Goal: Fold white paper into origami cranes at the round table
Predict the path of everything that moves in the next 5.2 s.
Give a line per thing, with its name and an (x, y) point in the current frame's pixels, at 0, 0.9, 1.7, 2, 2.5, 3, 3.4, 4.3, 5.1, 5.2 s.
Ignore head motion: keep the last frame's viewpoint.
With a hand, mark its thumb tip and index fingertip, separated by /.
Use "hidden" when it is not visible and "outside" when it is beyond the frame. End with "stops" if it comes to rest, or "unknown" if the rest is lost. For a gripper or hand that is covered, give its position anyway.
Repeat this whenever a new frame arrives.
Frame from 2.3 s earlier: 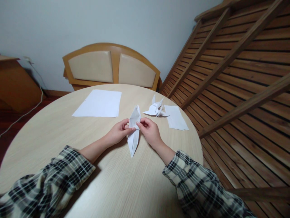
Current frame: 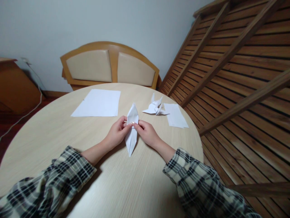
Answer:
partly folded white paper crane: (132, 130) (132, 131) (134, 127) (133, 128) (132, 132) (131, 137) (132, 142) (132, 133) (128, 129) (127, 129)
left hand: (135, 125)/(130, 125) (135, 125)/(131, 124) (135, 125)/(136, 129) (134, 124)/(134, 129) (130, 119)/(128, 129) (131, 120)/(126, 132) (135, 125)/(129, 138) (133, 123)/(132, 128) (127, 120)/(126, 122) (128, 120)/(126, 122)
right hand: (133, 124)/(133, 131) (136, 120)/(135, 130) (134, 121)/(135, 128) (132, 124)/(131, 126) (130, 129)/(130, 131) (129, 130)/(129, 134) (133, 123)/(137, 131) (139, 117)/(134, 123) (135, 129)/(128, 125) (133, 130)/(127, 126)

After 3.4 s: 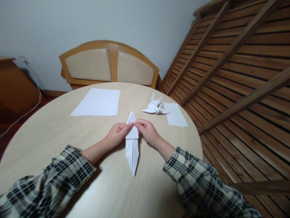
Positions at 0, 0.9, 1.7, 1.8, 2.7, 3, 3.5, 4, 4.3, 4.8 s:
partly folded white paper crane: (132, 140) (132, 132) (127, 128) (127, 128) (129, 123) (130, 117) (132, 119) stops
left hand: (135, 124)/(129, 137) (132, 122)/(132, 127) (127, 119)/(125, 121) (128, 119)/(126, 121) (130, 121)/(131, 120) (132, 124)/(132, 122) (134, 125)/(135, 122) (137, 128)/(135, 124) (136, 126)/(135, 125) (136, 125)/(133, 126)
right hand: (133, 122)/(137, 130) (139, 116)/(134, 122) (135, 128)/(128, 124) (133, 129)/(127, 125) (134, 126)/(130, 127) (135, 124)/(133, 125) (135, 122)/(136, 124) (136, 120)/(139, 123) stops

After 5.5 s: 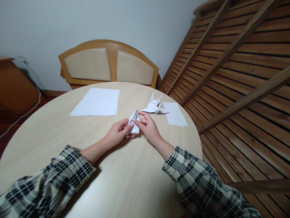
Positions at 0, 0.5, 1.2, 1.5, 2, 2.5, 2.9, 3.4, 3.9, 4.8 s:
partly folded white paper crane: (134, 123) (136, 128) (137, 130) (135, 132) (133, 134) (132, 134) (133, 133) (133, 131) (129, 126) (127, 129)
left hand: (135, 126)/(131, 129) (136, 129)/(133, 133) (136, 132)/(132, 135) (136, 127)/(132, 136) (136, 128)/(127, 137) (136, 127)/(133, 134) (136, 127)/(135, 133) (135, 126)/(136, 132) (130, 120)/(130, 126) (129, 119)/(126, 127)
right hand: (134, 121)/(137, 114) (135, 120)/(138, 120) (140, 114)/(140, 118) (139, 115)/(139, 120) (134, 119)/(136, 121) (132, 121)/(137, 125) (137, 117)/(139, 126) (141, 114)/(138, 123) (130, 124)/(133, 132) (128, 128)/(132, 137)

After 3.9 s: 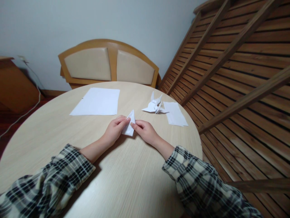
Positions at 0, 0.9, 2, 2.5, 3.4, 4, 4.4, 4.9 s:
partly folded white paper crane: (129, 125) (127, 129) (130, 118) (131, 114) (128, 120) (132, 126) (132, 127) (132, 130)
left hand: (131, 120)/(130, 126) (129, 119)/(126, 126) (130, 117)/(127, 127) (134, 123)/(130, 133) (130, 119)/(130, 132) (134, 124)/(126, 138) (133, 123)/(131, 131) (133, 122)/(126, 132)

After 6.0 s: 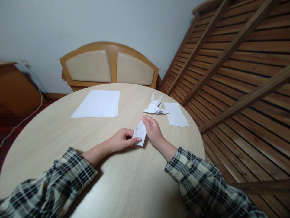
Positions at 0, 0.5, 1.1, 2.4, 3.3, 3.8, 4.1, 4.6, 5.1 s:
partly folded white paper crane: (140, 133) (133, 120) (135, 116) (134, 116) (132, 114) (134, 116) stops
left hand: (141, 140)/(133, 146) (136, 127)/(132, 134) (134, 123)/(132, 132) (136, 126)/(136, 128) (130, 119)/(132, 124) (131, 120)/(132, 124) (131, 123)/(127, 119) (135, 126)/(132, 122) (132, 125)/(130, 125)
right hand: (141, 117)/(145, 125) (136, 119)/(138, 128) (136, 119)/(139, 129) (137, 121)/(141, 116) (135, 122)/(138, 114) (131, 126)/(132, 125) (135, 125)/(136, 126) stops

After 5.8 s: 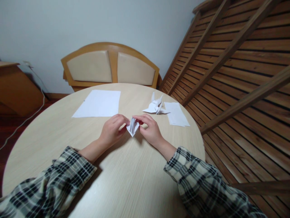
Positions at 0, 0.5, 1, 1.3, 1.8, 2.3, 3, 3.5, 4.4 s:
partly folded white paper crane: (133, 127) (133, 127) (133, 128) (133, 128) (132, 116) (134, 120) (136, 122) (136, 122) (134, 120)
left hand: (126, 126)/(129, 126) (126, 125)/(133, 117) (125, 124)/(129, 123) (126, 123)/(127, 124) (131, 123)/(130, 123) (132, 124)/(132, 128) (136, 131)/(137, 130) (137, 132)/(137, 130) (134, 127)/(134, 127)
right hand: (139, 124)/(131, 119) (139, 123)/(132, 118) (138, 122)/(136, 122) (139, 122)/(137, 122) (135, 122)/(137, 124) (135, 120)/(138, 126) (138, 120)/(140, 110) (139, 120)/(140, 109) (136, 123)/(135, 121)

